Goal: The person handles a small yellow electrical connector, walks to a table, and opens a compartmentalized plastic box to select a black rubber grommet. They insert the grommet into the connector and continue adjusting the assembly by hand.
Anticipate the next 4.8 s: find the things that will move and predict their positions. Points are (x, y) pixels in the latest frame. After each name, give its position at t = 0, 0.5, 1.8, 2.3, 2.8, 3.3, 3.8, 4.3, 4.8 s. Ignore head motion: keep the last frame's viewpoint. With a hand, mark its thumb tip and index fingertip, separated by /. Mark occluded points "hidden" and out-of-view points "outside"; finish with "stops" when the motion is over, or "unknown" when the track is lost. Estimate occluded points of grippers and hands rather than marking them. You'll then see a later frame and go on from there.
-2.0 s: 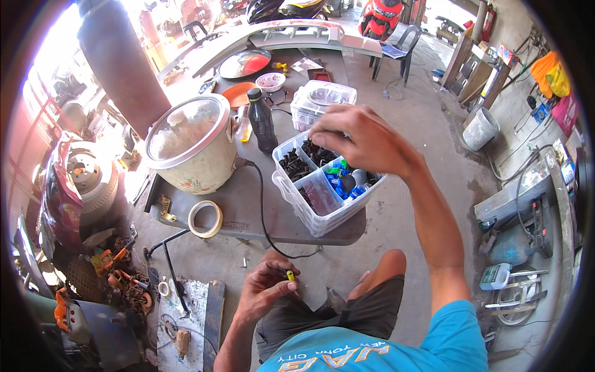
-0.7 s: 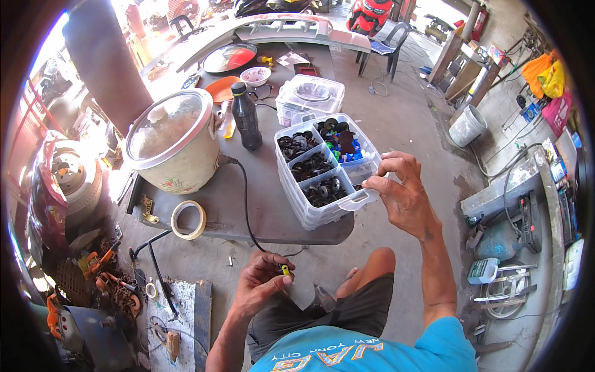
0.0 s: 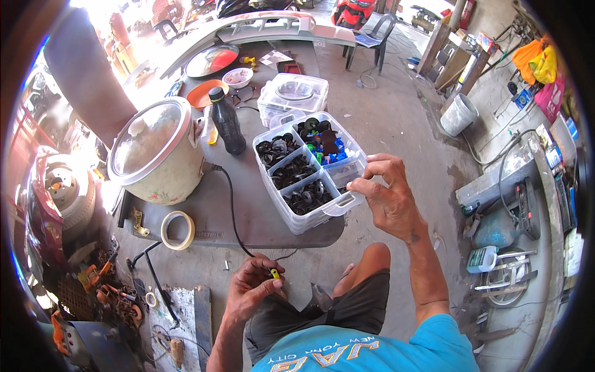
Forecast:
open clear compartment box of clips: (309, 173) (302, 179) (290, 185) (289, 183) (284, 178) (284, 178) (287, 171) (289, 160) (295, 166)
small yellow plastic connector: (275, 273) (277, 274) (268, 255) (265, 252) (259, 245) (256, 238) (255, 226) (253, 209) (271, 277)
left hand: (279, 282)/(274, 266) (281, 282)/(277, 266) (273, 265)/(267, 240) (270, 262)/(264, 238) (264, 254)/(256, 229) (261, 247)/(253, 222) (260, 234)/(252, 211) (258, 216)/(255, 197) (275, 283)/(273, 269)
right hand: (364, 194)/(348, 189) (352, 211)/(336, 204) (329, 235)/(304, 219) (319, 237)/(303, 217) (320, 235)/(306, 211) (321, 230)/(311, 209) (319, 227)/(304, 208) (302, 216)/(285, 193) (293, 295)/(282, 279)

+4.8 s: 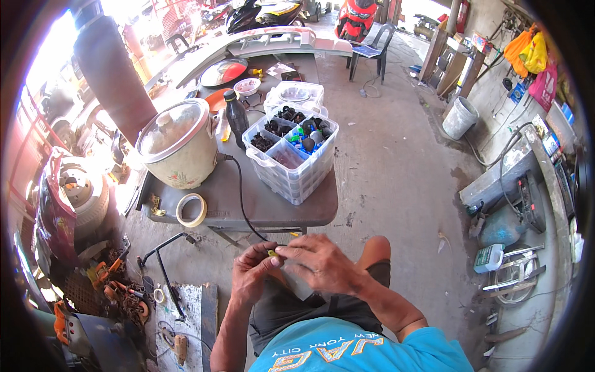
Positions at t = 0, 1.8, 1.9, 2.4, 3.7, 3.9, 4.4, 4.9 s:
small yellow plastic connector: (272, 253) (312, 277) (312, 277) (310, 273) (310, 274) (310, 275) (316, 273) (305, 280)
left hand: (276, 258)/(275, 246) (289, 280)/(300, 275) stops
right hand: (292, 266)/(281, 248) (313, 285)/(312, 269) (313, 285)/(312, 269) (315, 276)/(313, 267) (313, 279)/(310, 271) (312, 279)/(309, 271) (317, 279)/(316, 269) (309, 283)/(304, 276)

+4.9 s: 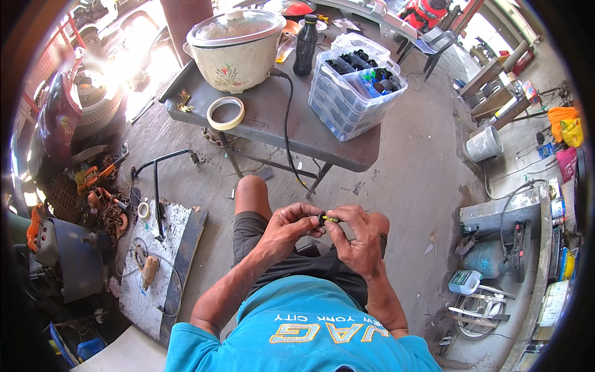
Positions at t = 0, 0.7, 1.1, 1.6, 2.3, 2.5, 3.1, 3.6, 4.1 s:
small yellow plastic connector: (331, 219) (309, 213) (273, 206) (263, 211) (308, 211) hidden hidden hidden (295, 212)
small black grommet: (322, 219) (303, 211) hidden hidden hidden hidden hidden hidden hidden
left hand: (314, 218)/(321, 213) (298, 216)/(303, 206) (252, 203)/(258, 198) (248, 210)/(255, 208) (293, 200)/(297, 193) (290, 197)/(296, 193) (287, 200)/(292, 200) (295, 196)/(296, 197) (293, 199)/(294, 204)
right hand: (332, 224)/(332, 214) (308, 218)/(307, 206) (274, 212)/(272, 203) (265, 216)/(262, 207) (309, 219)/(306, 206) (307, 220)/(303, 207) (297, 223)/(295, 209) (346, 170)/(350, 155) (351, 117)/(357, 107)

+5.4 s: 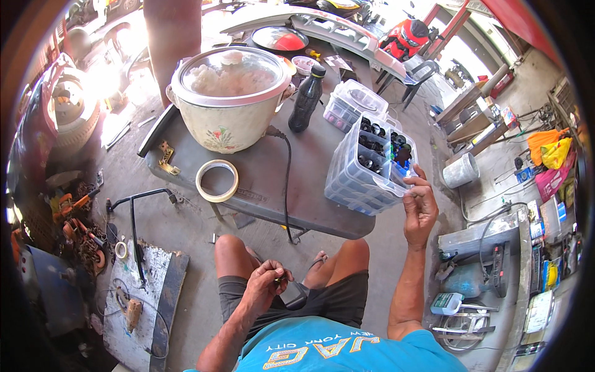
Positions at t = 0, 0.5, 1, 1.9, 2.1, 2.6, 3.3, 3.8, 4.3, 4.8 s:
open clear compartment box of clips: (371, 166) (367, 163) (361, 158) (377, 178) (378, 178) (370, 174) (349, 161) (332, 172) stops
clear plastic box with lid and handle: (354, 103) (354, 103) (354, 103) (354, 103) (354, 103) (354, 103) (354, 103) (354, 103) (354, 108) (367, 122)
left hand: (280, 269)/(279, 271) (275, 271)/(278, 271) (273, 273)/(278, 274) (270, 268)/(274, 267) (270, 268)/(274, 267) (269, 268)/(273, 267) (260, 267)/(264, 266) (248, 263)/(252, 265) (243, 273)/(244, 274) (246, 275)/(246, 275)
right hand: (405, 191)/(406, 196) (408, 188)/(407, 192) (420, 170)/(413, 182) (432, 166)/(431, 178) (432, 167)/(431, 178) (425, 168)/(424, 177) (378, 175)/(380, 183) (391, 118)/(388, 124) (371, 105)/(367, 107) (387, 118)/(373, 121)

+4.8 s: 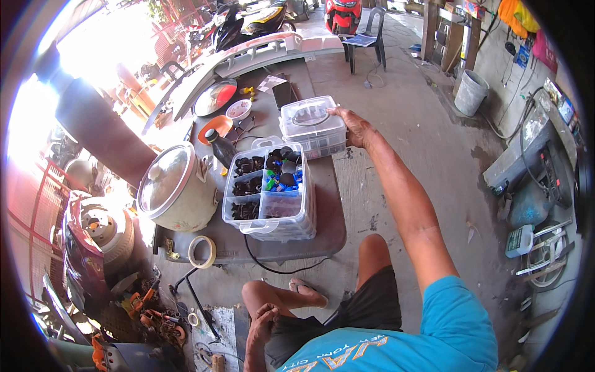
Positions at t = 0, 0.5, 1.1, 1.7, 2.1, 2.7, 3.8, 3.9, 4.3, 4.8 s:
clear plastic box with lid and handle: (312, 126) (331, 105) (255, 151) (249, 165) (250, 171) (254, 169) (252, 160) (253, 158) (252, 162) (236, 157)
left hand: (275, 308)/(277, 309) (264, 299)/(268, 302) (210, 191)/(222, 181) (226, 192)/(244, 177) (226, 194)/(243, 177) (227, 195)/(247, 188) (218, 195)/(241, 194) (218, 193)/(240, 192) (211, 195)/(229, 203) (200, 200)/(214, 191)
right hand: (327, 109)/(325, 116) (359, 81)/(347, 87) (280, 106)/(286, 105) (265, 120)/(295, 125) (283, 130)/(295, 121) (284, 129)/(297, 121) (286, 121)/(295, 116) (288, 125)/(298, 118) (285, 126)/(295, 117) (282, 168)/(280, 119)

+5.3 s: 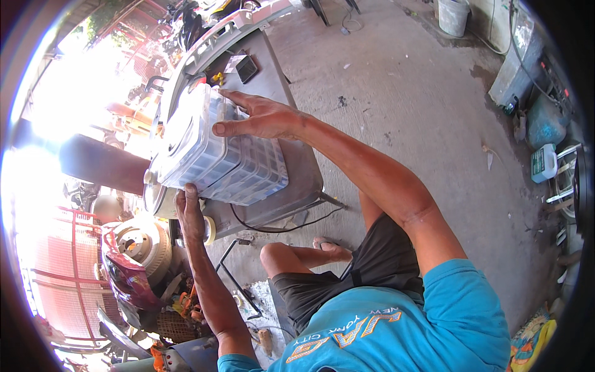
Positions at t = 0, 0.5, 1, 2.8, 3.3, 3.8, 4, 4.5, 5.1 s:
clear plastic box with lid and handle: (200, 139) (197, 144) (199, 142) (207, 144) (209, 141) (209, 139) (207, 141) (209, 140) (199, 119)
left hand: (185, 181)/(199, 183) (181, 185)/(195, 178) (184, 187)/(197, 179) (183, 198)/(204, 183) (197, 186)/(211, 180) (201, 188)/(209, 175) (202, 189)/(207, 173) (206, 185)/(207, 174) (179, 160)/(182, 142)

